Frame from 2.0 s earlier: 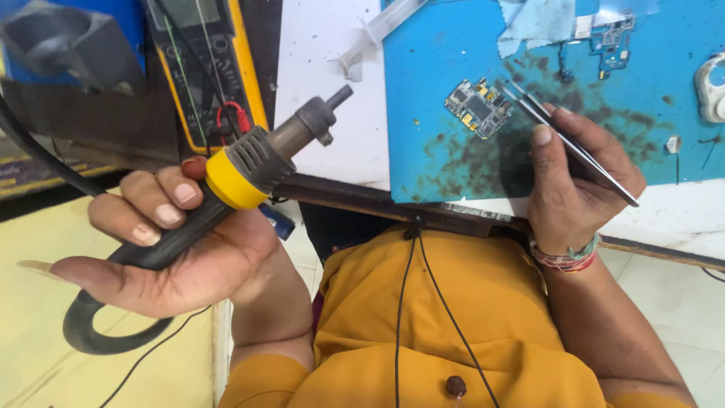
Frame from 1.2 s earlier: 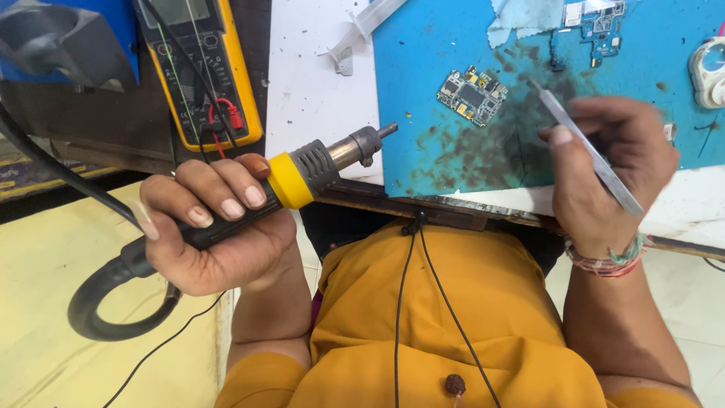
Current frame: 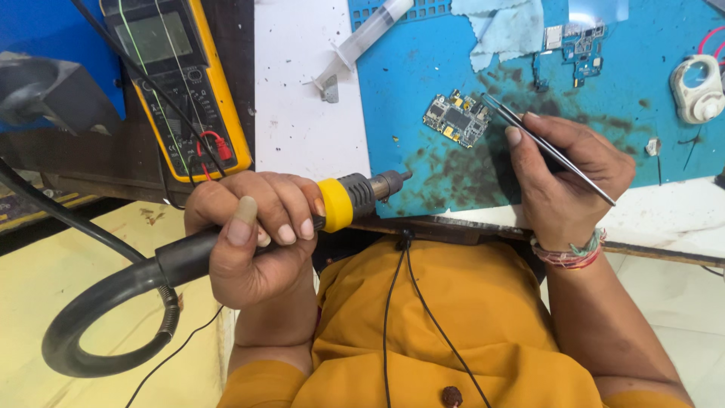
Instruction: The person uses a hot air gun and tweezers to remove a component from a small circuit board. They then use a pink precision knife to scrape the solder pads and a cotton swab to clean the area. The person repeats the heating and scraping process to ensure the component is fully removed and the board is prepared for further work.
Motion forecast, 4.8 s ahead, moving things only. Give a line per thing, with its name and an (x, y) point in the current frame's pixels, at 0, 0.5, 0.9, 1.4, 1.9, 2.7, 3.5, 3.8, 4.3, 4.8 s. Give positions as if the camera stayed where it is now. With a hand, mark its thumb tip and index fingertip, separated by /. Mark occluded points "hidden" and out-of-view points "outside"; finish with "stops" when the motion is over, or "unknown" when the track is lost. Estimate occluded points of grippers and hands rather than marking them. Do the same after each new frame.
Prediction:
black and yellow hot air gun: (331, 205) (341, 171) (371, 145) (373, 146) (373, 145) (379, 136) stops
metal tweezers: (551, 150) (534, 165) (524, 169) (524, 169) (524, 168) (516, 175) stops
left hand: (241, 220)/(252, 238) (249, 173)/(256, 193) (291, 124)/(293, 147) (292, 128)/(295, 150) (291, 130)/(291, 148) (305, 119)/(306, 149) (302, 123)/(301, 152) (300, 125)/(300, 154) (298, 124)/(298, 154) (297, 118)/(295, 151)
right hand: (518, 131)/(535, 116) (500, 148)/(513, 138) (487, 154)/(496, 146) (487, 155)/(497, 142) (489, 155)/(498, 147) (483, 160)/(493, 156) (484, 160)/(494, 155) (486, 161)/(496, 156) (482, 155)/(492, 153) (481, 157)/(492, 150)

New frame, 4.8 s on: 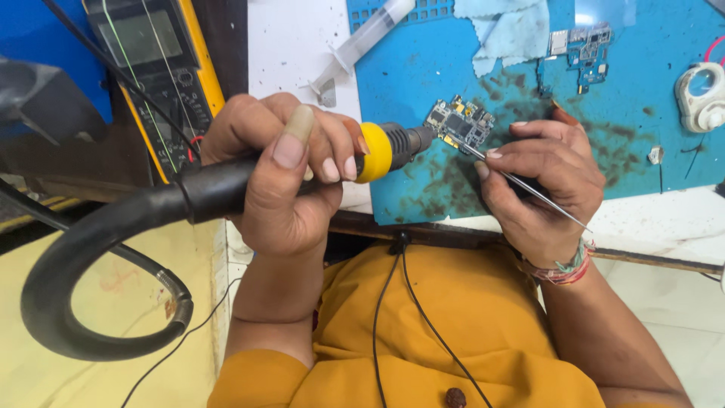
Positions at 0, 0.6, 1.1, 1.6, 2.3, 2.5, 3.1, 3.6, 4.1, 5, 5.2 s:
black and yellow hot air gun: (374, 152) (371, 151) (371, 155) (375, 150) (375, 152) (374, 152) (373, 155) (110, 215) outside (106, 143) (106, 143)
metal tweezers: (522, 185) (519, 185) (520, 187) (521, 183) (517, 182) (517, 181) (516, 181) (535, 174) (541, 179) (593, 166) (592, 164)
small circuit board with yellow patches: (460, 125) (460, 125) (460, 125) (460, 125) (460, 125) (460, 125) (460, 125) (460, 125) (460, 125) (476, 118) (470, 119)
left hand: (290, 131)/(288, 164) (288, 141)/(283, 163) (288, 147)/(286, 180) (291, 142)/(287, 171) (293, 137)/(292, 168) (293, 137)/(292, 168) (292, 142)/(288, 171) outside/(39, 272) outside/(40, 121) (431, 154)/(466, 75) (433, 149)/(445, 93)
right hand: (484, 166)/(495, 161) (483, 169)/(492, 163) (482, 169)/(493, 163) (483, 165)/(495, 159) (481, 164)/(492, 159) (480, 164)/(491, 159) (481, 163)/(493, 160) (502, 152)/(515, 149) (504, 152)/(519, 151) (577, 151)/(587, 132) (571, 150)/(583, 127)

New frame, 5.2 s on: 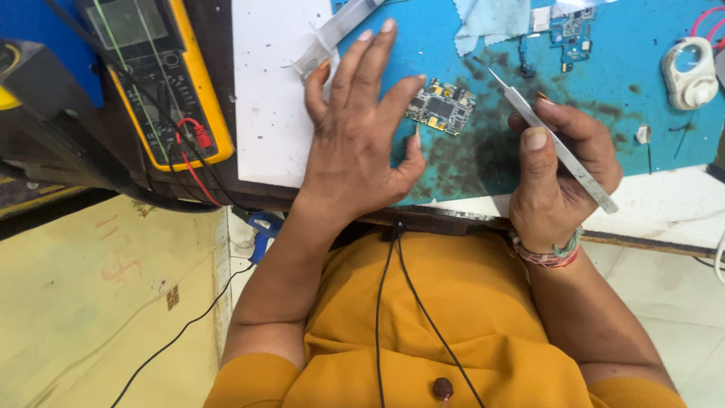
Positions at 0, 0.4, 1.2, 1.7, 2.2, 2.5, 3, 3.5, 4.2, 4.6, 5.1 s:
metal tweezers: (555, 143) (576, 112) (601, 88) (627, 79) (592, 74) stops
pink precision knife: hidden hidden hidden hidden hidden hidden hidden (690, 175) (686, 178) (535, 195) (510, 191)
left hand: (408, 138)/(415, 83) (418, 143)/(396, 113) (427, 153)/(400, 150) (425, 152)/(398, 152) (424, 153)/(399, 153) (423, 154)/(399, 154) (425, 155)/(399, 155) (423, 156)/(401, 154) (419, 157)/(398, 152) (419, 164)/(402, 149) (424, 174)/(406, 148)
right hand: (535, 131)/(547, 108) (550, 107)/(577, 73) (578, 93)/(618, 54) (587, 95)/(616, 66) outside (714, 191)/outside (712, 212)/(719, 200) (696, 209)/(700, 197) (650, 179)/(655, 162) (487, 166)/(490, 147) (458, 154)/(459, 144)

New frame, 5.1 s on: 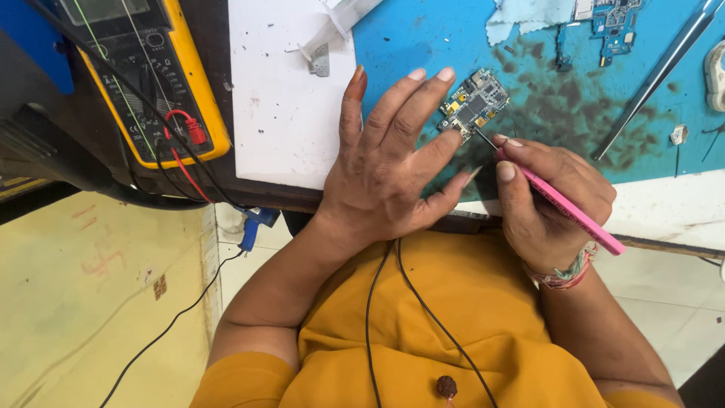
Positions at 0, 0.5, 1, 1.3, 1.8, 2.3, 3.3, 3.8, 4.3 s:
pink precision knife: (553, 195) (550, 195) (558, 191) (554, 190) (569, 193) outside (626, 31) stops
white toothbrush with red grip: hidden hidden hidden hidden hidden hidden hidden (535, 106) (492, 158)
left hand: (462, 173)/(445, 143) (465, 175)/(446, 141) (462, 174)/(443, 143) (462, 174)/(445, 143) (466, 169)/(450, 137) (463, 164)/(440, 156) (440, 158)/(431, 143) stops
right hand: (507, 155)/(511, 144) (502, 155)/(508, 142) (508, 155)/(513, 142) (504, 152)/(510, 141) (510, 162)/(517, 142) (658, 94)/(654, 92) (721, 77)/outside (565, 131)/(562, 108) (520, 193)/(501, 164)

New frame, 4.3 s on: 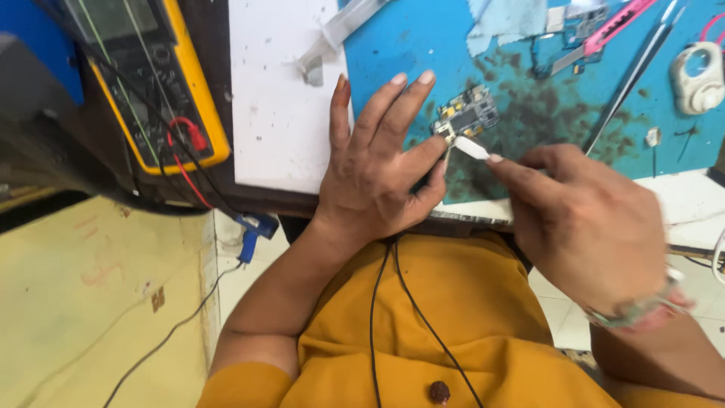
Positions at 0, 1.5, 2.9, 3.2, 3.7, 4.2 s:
small circuit board with yellow patches: (466, 116) (475, 119) (472, 118) (470, 103) (450, 102) (472, 106)
white toothbrush with red grip: (485, 156) (488, 152) (485, 160) (491, 146) (488, 144) (490, 135)
right hand: (514, 190)/(494, 163) (509, 185)/(498, 165) (506, 186)/(492, 161) (508, 180)/(497, 156) (508, 179)/(493, 151) (508, 174)/(492, 147)

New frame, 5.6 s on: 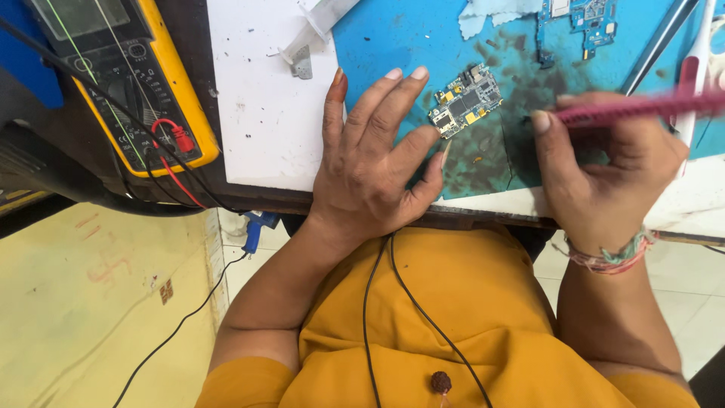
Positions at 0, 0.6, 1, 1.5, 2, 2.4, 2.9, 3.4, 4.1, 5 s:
pink precision knife: (634, 109) (571, 168) (552, 182) (543, 184) (552, 184) (549, 183) (555, 184) (555, 183) (553, 184) (550, 195)
right hand: (555, 121)/(574, 112) (502, 137)/(512, 121) (484, 142)/(492, 132) (480, 145)/(488, 137) (485, 142)/(494, 132) (485, 143)/(494, 134) (486, 142)/(495, 132) (486, 143)/(495, 133) (484, 145)/(491, 135) (494, 146)/(504, 139)

